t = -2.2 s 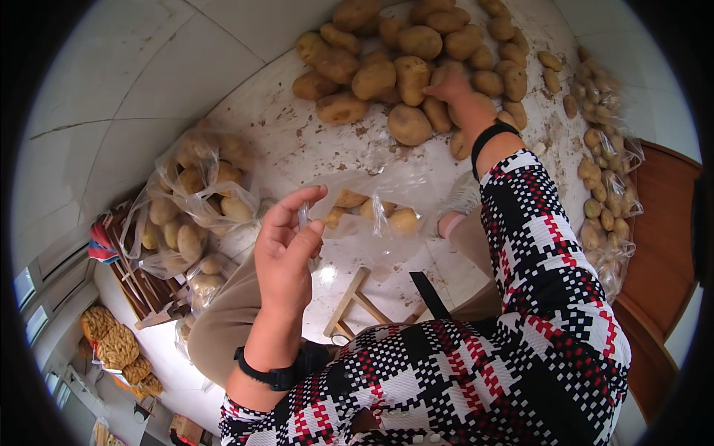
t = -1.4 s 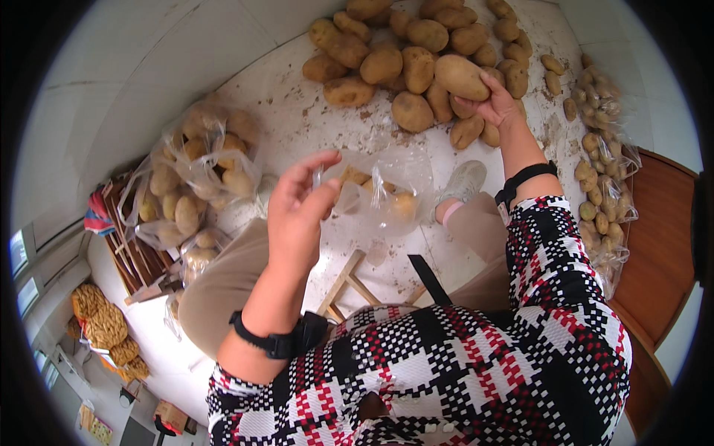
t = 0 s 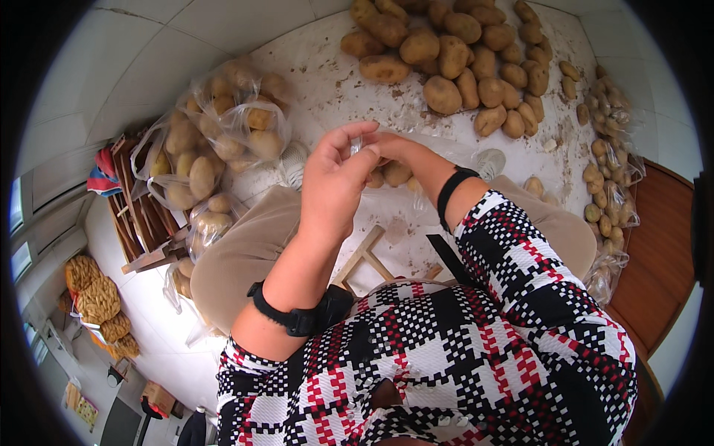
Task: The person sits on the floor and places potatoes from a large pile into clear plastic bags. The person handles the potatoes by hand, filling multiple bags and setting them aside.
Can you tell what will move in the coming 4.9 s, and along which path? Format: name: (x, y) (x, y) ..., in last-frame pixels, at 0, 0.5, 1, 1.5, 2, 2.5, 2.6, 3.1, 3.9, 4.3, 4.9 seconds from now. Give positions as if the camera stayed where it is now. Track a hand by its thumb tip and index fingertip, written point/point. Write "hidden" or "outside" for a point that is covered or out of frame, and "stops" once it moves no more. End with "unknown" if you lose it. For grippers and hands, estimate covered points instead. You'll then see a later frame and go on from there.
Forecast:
clear plastic bag of potatoes: (404, 169) (407, 183) (414, 187) (409, 191) (428, 186) (437, 176) (434, 174) (430, 177) stops
large oval potato: (376, 172) (379, 157) (387, 167) (384, 176) (408, 172) (420, 153) (418, 152) (413, 156) stops
left hand: (372, 148)/(374, 127) (354, 135)/(355, 120) (351, 135)/(352, 118) (343, 150)/(342, 135) (367, 115)/(372, 107) (400, 98)/(401, 97) stops
right hand: (364, 157)/(359, 157) (404, 189)/(409, 179) (489, 186)/(508, 179) (498, 191)/(516, 185) (514, 197)/(529, 195) (509, 200)/(528, 196) (508, 200)/(522, 195) (504, 198)/(514, 193) (502, 192)/(508, 183) stops

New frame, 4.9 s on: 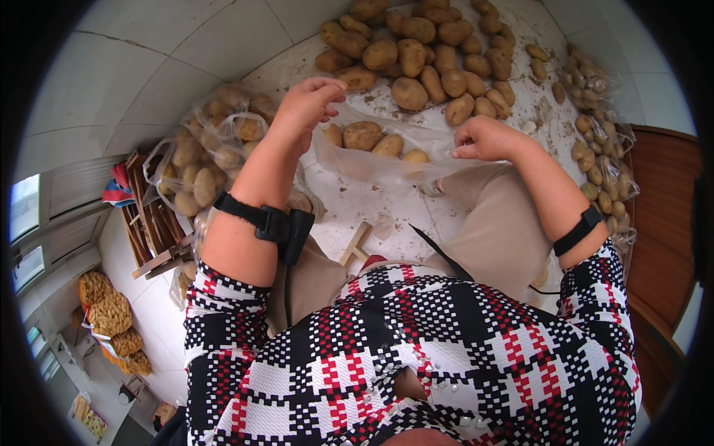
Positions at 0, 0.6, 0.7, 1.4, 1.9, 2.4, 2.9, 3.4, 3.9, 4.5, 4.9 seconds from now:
clear plastic bag of potatoes: (379, 151) (381, 143) (380, 142) (384, 140) (384, 140) (376, 144) (382, 142) (384, 133) (374, 128) (397, 108) (374, 90)
large oval potato: (361, 136) (364, 134) (365, 131) (369, 124) (366, 125) (357, 126) (358, 127) (354, 116) (358, 109) (364, 99) (355, 83)
left hand: (341, 85)/(345, 87) (338, 80)/(342, 77) (335, 78)/(340, 75) (346, 84)/(348, 85) (348, 89)/(350, 90) (355, 88)/(358, 89) (352, 89)/(355, 92) (348, 89)/(353, 92) (349, 86)/(355, 90) (358, 91)/(362, 93) (349, 93)/(355, 94)
right hand: (456, 157)/(466, 152) (453, 146)/(474, 141) (454, 143)/(474, 139) (455, 149)/(479, 145) (467, 162)/(485, 152) (431, 143)/(423, 124) (394, 191)/(390, 185) (419, 91)/(422, 90) (406, 146)/(397, 136) (422, 76)/(421, 69) (391, 64)/(380, 44)

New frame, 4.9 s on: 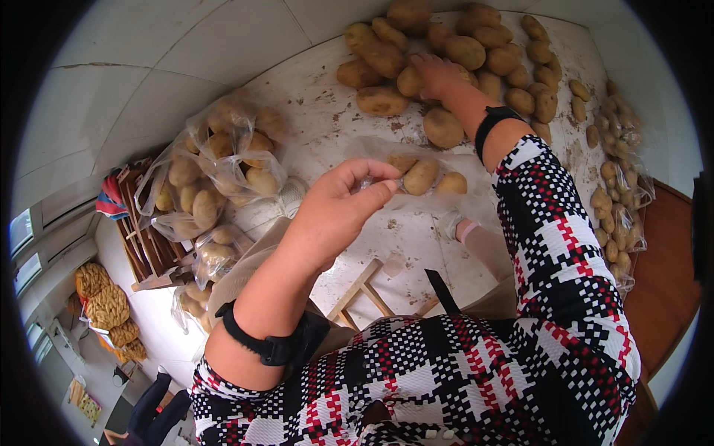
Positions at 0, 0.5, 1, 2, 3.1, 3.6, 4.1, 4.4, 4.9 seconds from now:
clear plastic bag of potatoes: (424, 182) (434, 194) (422, 218) (424, 207) (429, 185) (420, 224) (399, 215) (413, 216) (431, 201)
plump yellowish potato: (414, 80) (423, 82) (408, 195) (386, 176) (387, 180) (373, 220) (364, 220) (376, 217) (387, 196)
long spotted potato: (453, 87) (453, 87) (453, 87) (453, 87) (457, 80) (423, 190) (423, 171) (420, 173) (421, 190)
left hand: (392, 185)/(397, 176) (388, 179)/(393, 173) (382, 171)/(387, 161) (377, 172)/(384, 163) (377, 174)/(383, 166) (382, 172)/(386, 164) (383, 176)/(389, 167) (387, 173)/(393, 165) (398, 170)/(403, 163)
right hand: (427, 89)/(418, 63) (428, 93)/(430, 64) (416, 207)/(412, 167) (395, 178)/(398, 169) (450, 74)/(464, 69) (414, 184)/(404, 174) (414, 170)/(431, 158) (429, 192)/(432, 171) (488, 217)/(485, 214)

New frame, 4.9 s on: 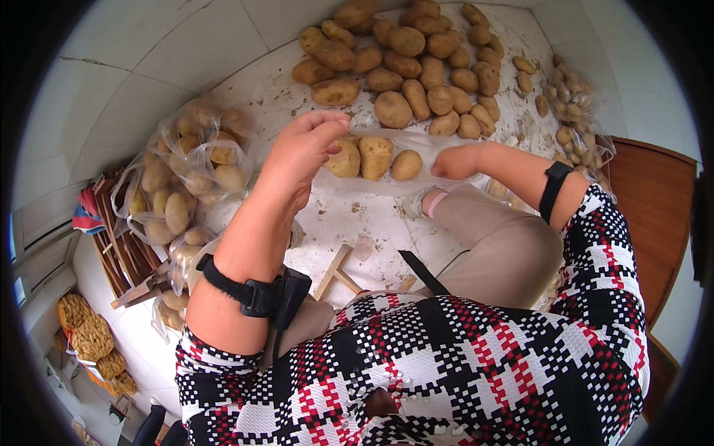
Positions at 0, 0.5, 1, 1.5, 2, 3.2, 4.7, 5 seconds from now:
clear plastic bag of potatoes: (385, 164) (402, 144) (396, 124) (397, 156) (372, 171) (364, 123) (371, 148) (371, 153)
plump yellowish potato: (343, 158) (350, 141) (352, 121) (343, 152) (333, 166) hidden hidden hidden
long spotted potato: (375, 156) (396, 98) (389, 45) (375, 136) (339, 172) (329, 49) hidden (341, 140)
smooth oval potato: (441, 99) (441, 99) (436, 98) (436, 82) (403, 158) hidden hidden hidden
large round potato: (393, 109) (393, 109) (393, 109) (393, 109) (393, 109) (389, 106) (355, 147) (380, 163)
left hand: (346, 121)/(351, 120) (343, 125)/(348, 122) (341, 121)/(346, 118) (344, 117)/(349, 117) (344, 122)/(348, 120) (346, 127)/(350, 128) (335, 91)/(337, 94) (349, 99)/(351, 104)
right hand: (445, 180)/(442, 180) (441, 92)/(447, 81) (433, 109)/(441, 87) (454, 78)/(424, 71) (396, 159)/(398, 150) (384, 108)/(396, 98) (352, 134)/(344, 127) (365, 168)/(375, 153)

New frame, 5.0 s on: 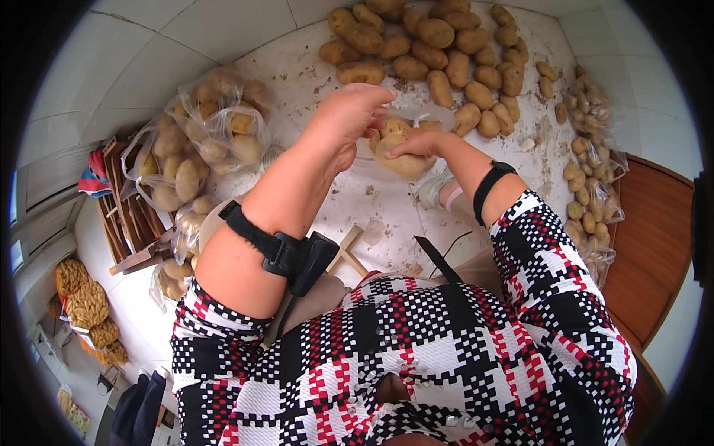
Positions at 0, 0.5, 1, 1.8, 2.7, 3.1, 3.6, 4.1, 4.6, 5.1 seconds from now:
clear plastic bag of potatoes: (404, 145) (414, 144) (408, 137) (404, 146) (388, 154) (389, 128) (390, 143) (387, 143) (385, 143) (379, 143)
plump yellowish potato: hidden (376, 136) (373, 135) hidden hidden (349, 134) (344, 142) (344, 141) (344, 138) (334, 136)
long spotted potato: (394, 129) (398, 135) (397, 130) hidden hidden (374, 127) (373, 137) (373, 138) (373, 136) (366, 140)
large round potato: (403, 155) (436, 154) (431, 135) (432, 145) (418, 139) (410, 136) (410, 131) (411, 137) (409, 134) (404, 141)
left hand: (389, 90)/(389, 95) (400, 95)/(396, 100) (400, 89)/(397, 95) (417, 104)/(406, 106) (402, 114)/(393, 120) (370, 91)/(368, 97) (360, 96)/(363, 100) (362, 100)/(361, 107) (360, 96)/(362, 103) (349, 92)/(349, 95)
right hand: (388, 158)/(398, 145) (424, 157)/(438, 143) (422, 127)/(444, 125) (427, 129)/(427, 129) (424, 138)/(415, 134) (402, 134)/(413, 115) (439, 120)/(455, 110) (440, 126)/(447, 136) (443, 128)/(443, 133) (454, 92)/(452, 104)

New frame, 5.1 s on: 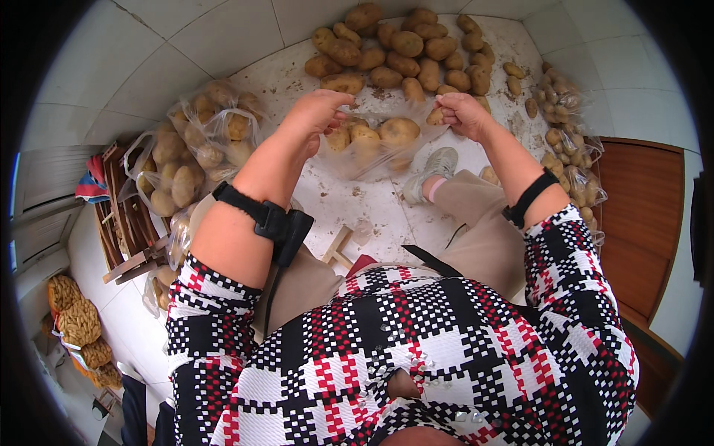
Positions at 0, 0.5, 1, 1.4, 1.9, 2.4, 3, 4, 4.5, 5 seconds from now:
clear plastic bag of potatoes: (376, 142) (364, 136) (377, 125) (376, 118) (403, 103) (399, 102) (374, 151) (407, 128) (424, 125) (425, 115)
plump yellowish potato: (337, 137) (326, 140) (331, 134) (336, 125) (366, 111) (367, 105) (349, 154) (371, 134) (393, 129) (395, 118)
long spotted potato: (365, 139) (349, 130) (355, 123) (360, 113) (384, 103) (384, 99) hidden (390, 124) (408, 121) (411, 111)
large round potato: (398, 133) (384, 130) (384, 120) (391, 109) (408, 98) (405, 96) (400, 142) (414, 121) (428, 119) (432, 108)
slender oblong potato: (414, 93) (414, 93) (414, 93) (414, 93) (414, 93) (422, 95) (377, 131) (429, 133) (433, 145) (439, 130)
medium oblong potato: (437, 115) (437, 115) (437, 115) (437, 115) (437, 115) (437, 115) (437, 115) (437, 115) (444, 140) (456, 125)
left hand: (351, 96)/(350, 100) (319, 103)/(321, 106) (328, 93)/(332, 97) (333, 89)/(338, 90) (340, 116)/(342, 115) (331, 108)/(333, 104) (332, 122)/(335, 122) (316, 103)/(323, 105) (326, 91)/(330, 95) (334, 86)/(340, 90)
right hand: (437, 95)/(435, 106) (433, 112)/(440, 122) (447, 107)/(449, 115) (451, 90)/(448, 101) (420, 109)/(431, 105) (413, 110)/(420, 106) (383, 156)/(370, 142) (443, 82)/(434, 80) (441, 141)/(453, 155) (456, 118)/(459, 125)

